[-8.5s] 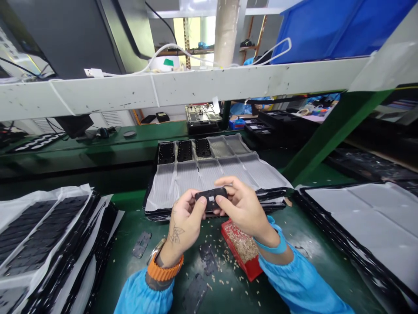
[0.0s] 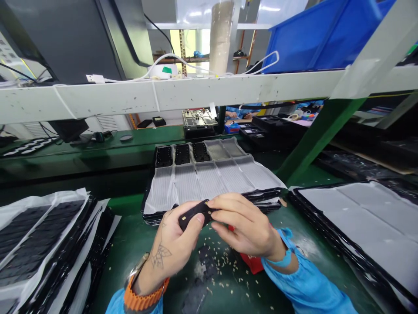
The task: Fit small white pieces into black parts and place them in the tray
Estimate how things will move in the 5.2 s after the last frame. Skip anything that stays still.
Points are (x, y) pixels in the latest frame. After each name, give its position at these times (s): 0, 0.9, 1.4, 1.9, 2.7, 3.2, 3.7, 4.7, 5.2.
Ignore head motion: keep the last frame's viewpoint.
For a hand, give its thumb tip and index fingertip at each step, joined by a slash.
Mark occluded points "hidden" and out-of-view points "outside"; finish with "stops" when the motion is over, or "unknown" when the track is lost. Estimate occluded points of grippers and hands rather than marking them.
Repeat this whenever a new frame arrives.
black plastic plate with cutouts: (196, 215) (195, 221) (201, 219) (205, 213) (197, 206) (237, 197) (250, 180) (227, 204) (221, 208)
left hand: (203, 212)/(208, 205) (201, 223)/(211, 219) (209, 216)/(213, 218) (209, 214)/(211, 211) (201, 207)/(205, 202) (154, 172)/(152, 171) unknown
right hand: (216, 223)/(212, 220) (206, 232)/(194, 230) (216, 226)/(209, 220) (234, 200)/(225, 199) (237, 202)/(250, 219) (239, 197)/(237, 201) (259, 177)/(249, 171) (238, 191)/(233, 193) (227, 195)/(228, 200)

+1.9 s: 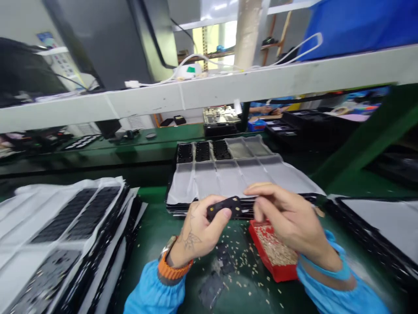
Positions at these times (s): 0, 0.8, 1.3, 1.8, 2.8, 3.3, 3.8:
black plastic plate with cutouts: (224, 208) (216, 201) (259, 195) (275, 180) (247, 201) (241, 205) (235, 201)
left hand: (228, 210)/(230, 208) (220, 202)/(224, 198) (176, 167)/(174, 166) unknown
right hand: (255, 198)/(245, 197) (258, 201)/(273, 220) (261, 195)/(258, 200) (286, 177)/(274, 170) (260, 189)/(254, 191) (247, 192)/(249, 198) (243, 192)/(241, 200)

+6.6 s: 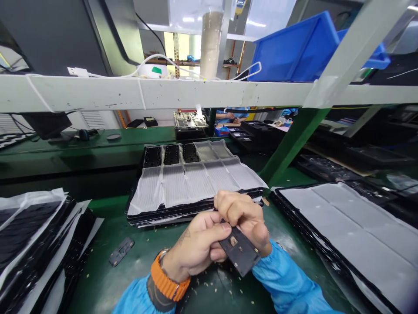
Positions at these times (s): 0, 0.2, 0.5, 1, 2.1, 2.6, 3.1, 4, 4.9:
black plastic plate with cutouts: (239, 249) (245, 266) (247, 272) (246, 269) (213, 212) (196, 152) (191, 157) hidden hidden
black plastic plate with cutouts: (121, 251) (121, 251) (121, 251) (121, 251) (121, 251) (121, 251) (121, 251) (121, 251) (162, 225)
left hand: (236, 224)/(229, 234) (244, 235)/(236, 245) (248, 242)/(223, 250) (251, 235)/(238, 248) (215, 211)/(217, 209) (218, 248)/(216, 234) (211, 248)/(210, 230) (217, 281)/(217, 252) (161, 222)/(160, 230)

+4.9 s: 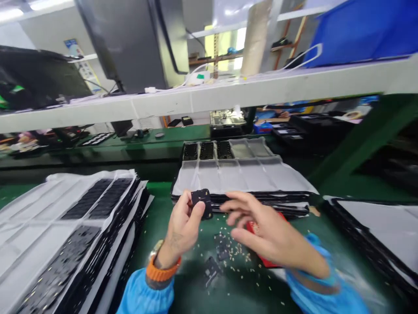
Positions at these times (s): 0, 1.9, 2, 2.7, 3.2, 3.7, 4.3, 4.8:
black plastic plate with cutouts: (201, 203) (215, 194) (215, 194) (219, 193) (218, 196) stops
left hand: (201, 200)/(199, 207) (219, 188)/(221, 199) (219, 189)/(221, 200) (222, 190)/(228, 191) (227, 195)/(232, 189) (225, 199)/(236, 202) (226, 196)/(235, 195) (227, 197)/(234, 198)
right hand: (233, 229)/(225, 200) (227, 200)/(220, 194) (226, 200)/(220, 194) (241, 199)/(240, 200) (229, 208)/(217, 195) (232, 205)/(219, 195) (231, 207)/(220, 199) (229, 207)/(218, 200)

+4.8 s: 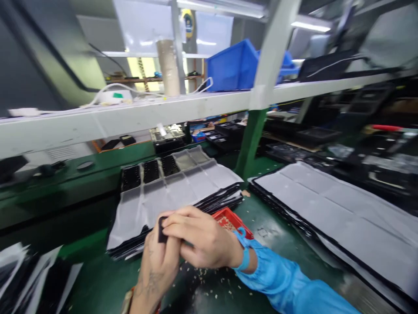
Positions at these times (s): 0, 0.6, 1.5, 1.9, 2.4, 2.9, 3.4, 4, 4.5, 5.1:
black plastic plate with cutouts: (163, 229) (172, 221) (173, 222) (176, 223) (178, 213) (177, 211) (180, 207) (180, 216) (179, 221) (179, 208)
left hand: (174, 223)/(182, 220) (177, 215)/(176, 209) (180, 215)/(177, 211) (183, 216)/(181, 212) (174, 211)/(173, 206) (174, 209)/(175, 210) (176, 209)/(180, 213) (179, 218)/(181, 221) (176, 224)/(176, 233) (178, 210)/(180, 216)
right hand: (178, 236)/(162, 235) (207, 197)/(201, 201) (180, 217)/(183, 217) (182, 210)/(188, 217) (181, 203)/(186, 207) (183, 203)/(184, 203) (185, 202)/(188, 201) (185, 212)/(178, 215) (185, 219)/(180, 223) (184, 206)/(186, 197)

